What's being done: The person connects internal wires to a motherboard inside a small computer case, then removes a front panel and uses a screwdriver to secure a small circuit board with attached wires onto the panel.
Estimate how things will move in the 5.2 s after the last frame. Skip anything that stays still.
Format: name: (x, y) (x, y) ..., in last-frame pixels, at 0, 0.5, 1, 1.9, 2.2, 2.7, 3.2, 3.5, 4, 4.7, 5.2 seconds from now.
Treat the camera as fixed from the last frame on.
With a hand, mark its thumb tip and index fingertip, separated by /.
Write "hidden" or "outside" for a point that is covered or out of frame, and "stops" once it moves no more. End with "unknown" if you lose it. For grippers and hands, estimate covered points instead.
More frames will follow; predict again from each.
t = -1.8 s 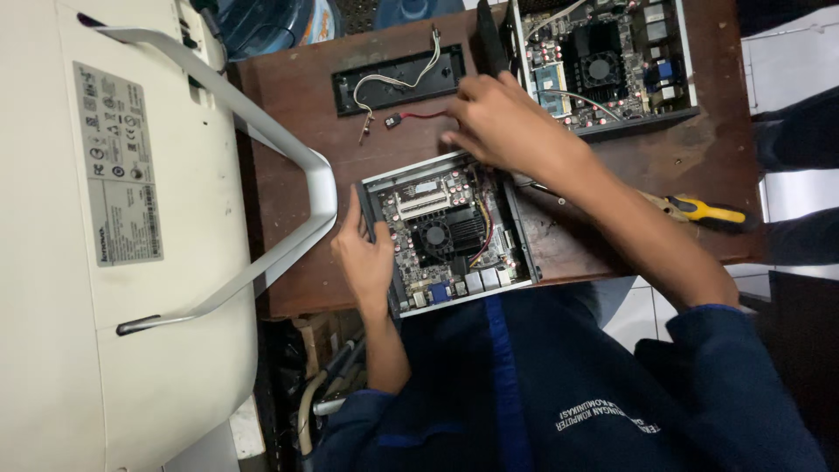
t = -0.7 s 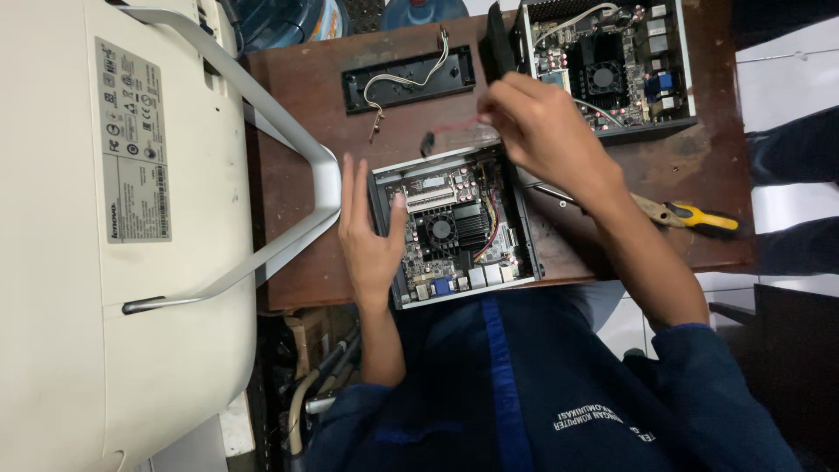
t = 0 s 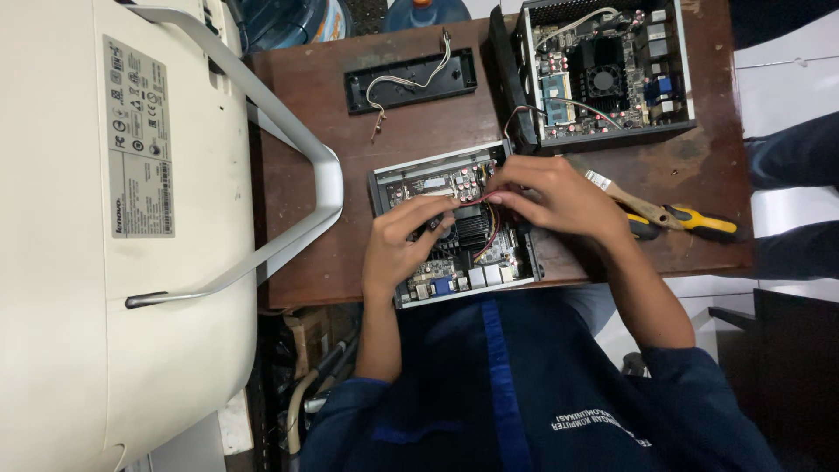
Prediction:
red SATA cable: (477, 201) (474, 213) (470, 212) (486, 192) (486, 191) (481, 187) (540, 135) (540, 143) (543, 162) (554, 183) (565, 179)
multicolored power cable with black connector: (494, 223) (494, 223) (494, 223) (494, 223) (494, 223) (494, 223) (494, 223) (492, 220) (488, 215) (484, 210) (482, 206)
left hand: (455, 221)/(461, 205) (436, 206)/(448, 197) (426, 203)/(435, 193) (436, 209)/(446, 193) (435, 208)/(447, 194) (446, 204)/(457, 178) (494, 247)/(482, 167) (498, 249)/(495, 218) (494, 240)/(484, 214) (504, 243)/(509, 199) (501, 245)/(487, 229)
right hand: (491, 197)/(487, 194) (508, 224)/(489, 206) (497, 246)/(499, 237) (525, 216)/(513, 170) (521, 227)/(507, 189) (507, 200)/(506, 194) (540, 186)/(545, 174) (542, 193)/(546, 185) (523, 200)/(532, 193) (526, 194)/(548, 190) (527, 191)/(547, 190)

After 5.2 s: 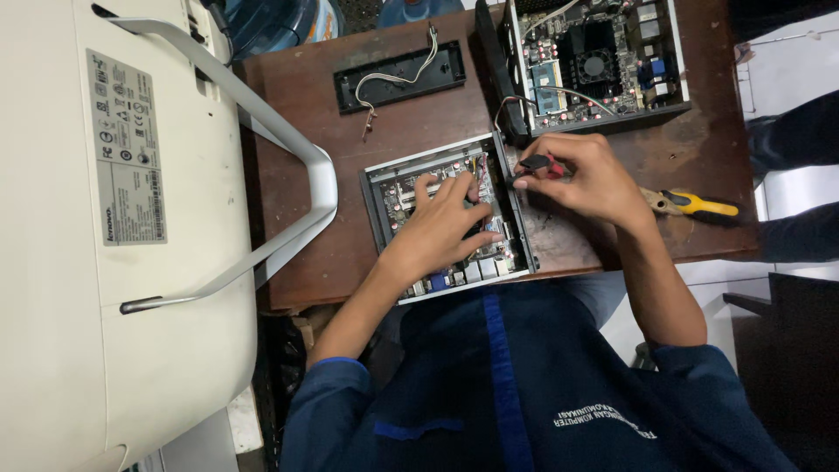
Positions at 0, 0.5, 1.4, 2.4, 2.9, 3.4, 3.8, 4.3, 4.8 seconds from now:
red SATA cable: (554, 168) (540, 161) (448, 166) (444, 164) (442, 157) (450, 157) stops
multicolored power cable with black connector: (473, 199) (472, 195) (447, 187) stops
left hand: (495, 238)/(482, 222) (492, 222)/(480, 216) (450, 196)/(455, 178) (456, 194)/(454, 176) (417, 160)/(398, 188) (428, 163)/(431, 154) (427, 166)/(432, 160) (427, 166)/(430, 164) (429, 168)/(431, 167)
right hand: (517, 182)/(537, 180) (513, 181)/(527, 175) (479, 180)/(480, 172) (477, 149)/(476, 156) (498, 150)/(492, 154) (493, 178)/(483, 125) (481, 186)/(453, 115) (483, 190)/(469, 141) (488, 189)/(465, 139)

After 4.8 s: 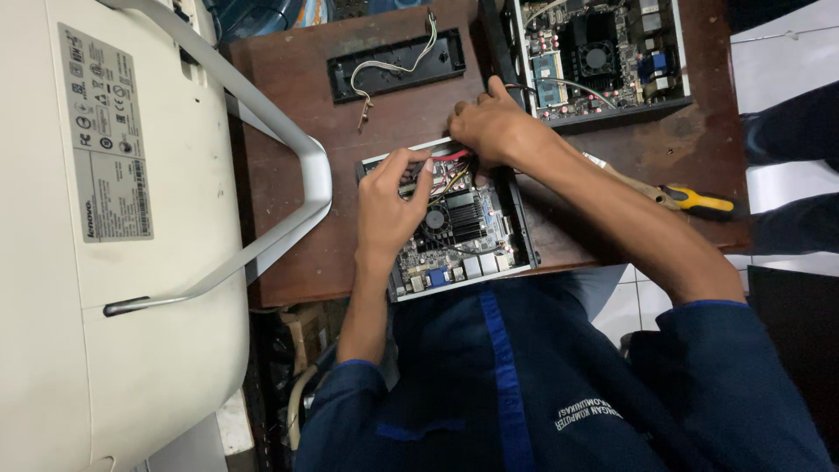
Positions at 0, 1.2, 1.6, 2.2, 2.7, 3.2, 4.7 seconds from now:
red SATA cable: (451, 156) (475, 158) (477, 153) (471, 163) (473, 167) (477, 168) (500, 165)
left hand: (429, 163)/(430, 163) (460, 190)/(467, 169) (468, 200)/(479, 170) (475, 206)/(473, 175) (476, 205)/(469, 147) (479, 202)/(477, 163) (492, 197)/(508, 153)
right hand: (484, 185)/(461, 133) (461, 200)/(458, 193) (473, 193)/(468, 179) (476, 225)/(477, 203) (485, 226)/(478, 189) (492, 215)/(481, 186) (496, 181)/(491, 169)

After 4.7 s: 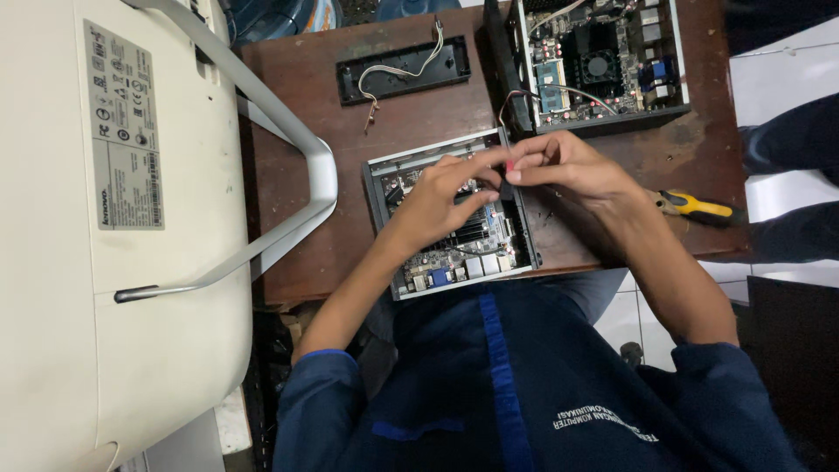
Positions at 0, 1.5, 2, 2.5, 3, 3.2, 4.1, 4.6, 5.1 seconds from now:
left hand: (501, 196)/(517, 151) (502, 192)/(512, 189) (500, 184)/(510, 177) (503, 177)/(506, 166) (492, 172)/(497, 167) (493, 162)/(498, 157) (489, 181)/(496, 174) (489, 181)/(501, 171) (493, 182)/(503, 173)
right hand: (504, 180)/(500, 169) (516, 175)/(510, 194) (515, 170)/(503, 187) (513, 168)/(501, 169) (501, 180)/(502, 169) (488, 191)/(495, 173) (493, 186)/(495, 181) (496, 187)/(498, 179) (495, 189)/(507, 187)

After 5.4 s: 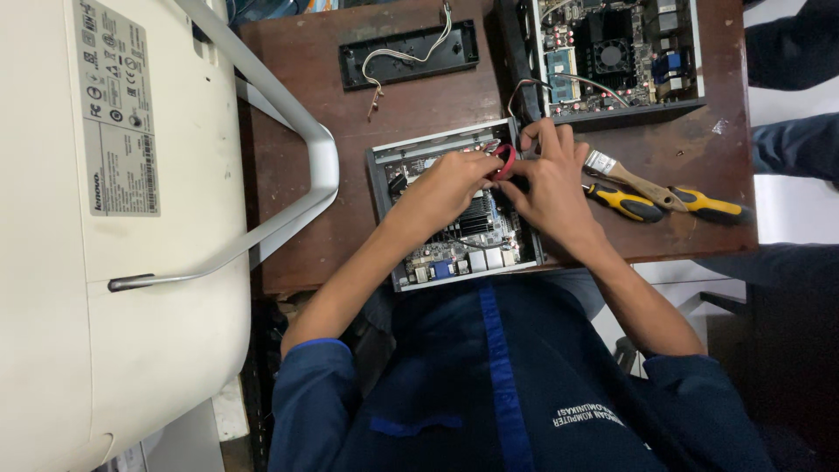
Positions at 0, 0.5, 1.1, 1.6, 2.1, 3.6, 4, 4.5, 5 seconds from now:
left hand: (489, 183)/(500, 175) (479, 183)/(485, 186) (475, 180)/(479, 187) (478, 182)/(479, 181) (479, 181)/(483, 178) (396, 162)/(394, 148) (381, 190)/(383, 166) stops
right hand: (504, 187)/(513, 182) (508, 190)/(513, 184) (534, 183)/(528, 184) (539, 209)/(529, 201) (551, 218)/(543, 210) (597, 222)/(598, 219) (569, 214)/(566, 210) (557, 201)/(556, 199) (548, 203)/(549, 201)

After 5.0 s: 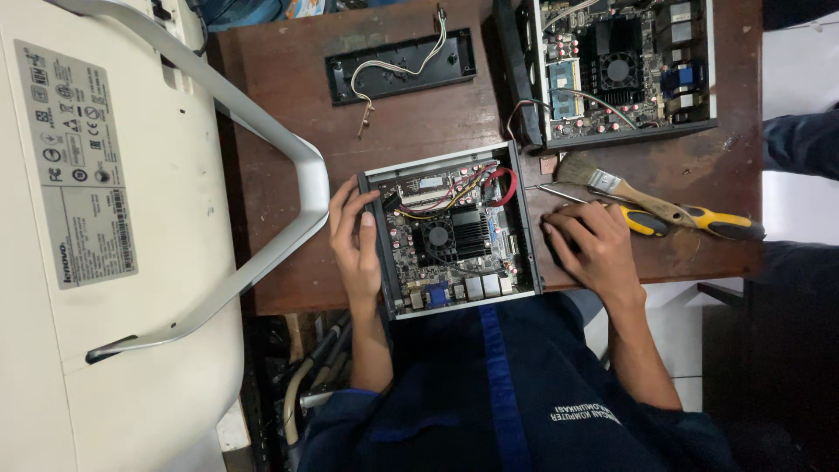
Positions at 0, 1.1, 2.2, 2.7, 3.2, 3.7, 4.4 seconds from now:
multicolored power cable with black connector: (456, 198) (456, 198) (450, 198) (446, 192) (446, 189) (440, 184) (444, 190)
left hand: (367, 214)/(375, 193) (367, 215)/(376, 192) (396, 215)/(402, 207) (405, 207)/(407, 205) (412, 203)/(410, 203) (425, 212)/(419, 210) (427, 229)/(434, 220)
right hand: (546, 224)/(547, 222) (548, 229)/(544, 232) (490, 272)/(486, 272) (492, 274)/(488, 274) (492, 274)/(489, 274) (493, 271)/(488, 273) (598, 298)/(509, 256)

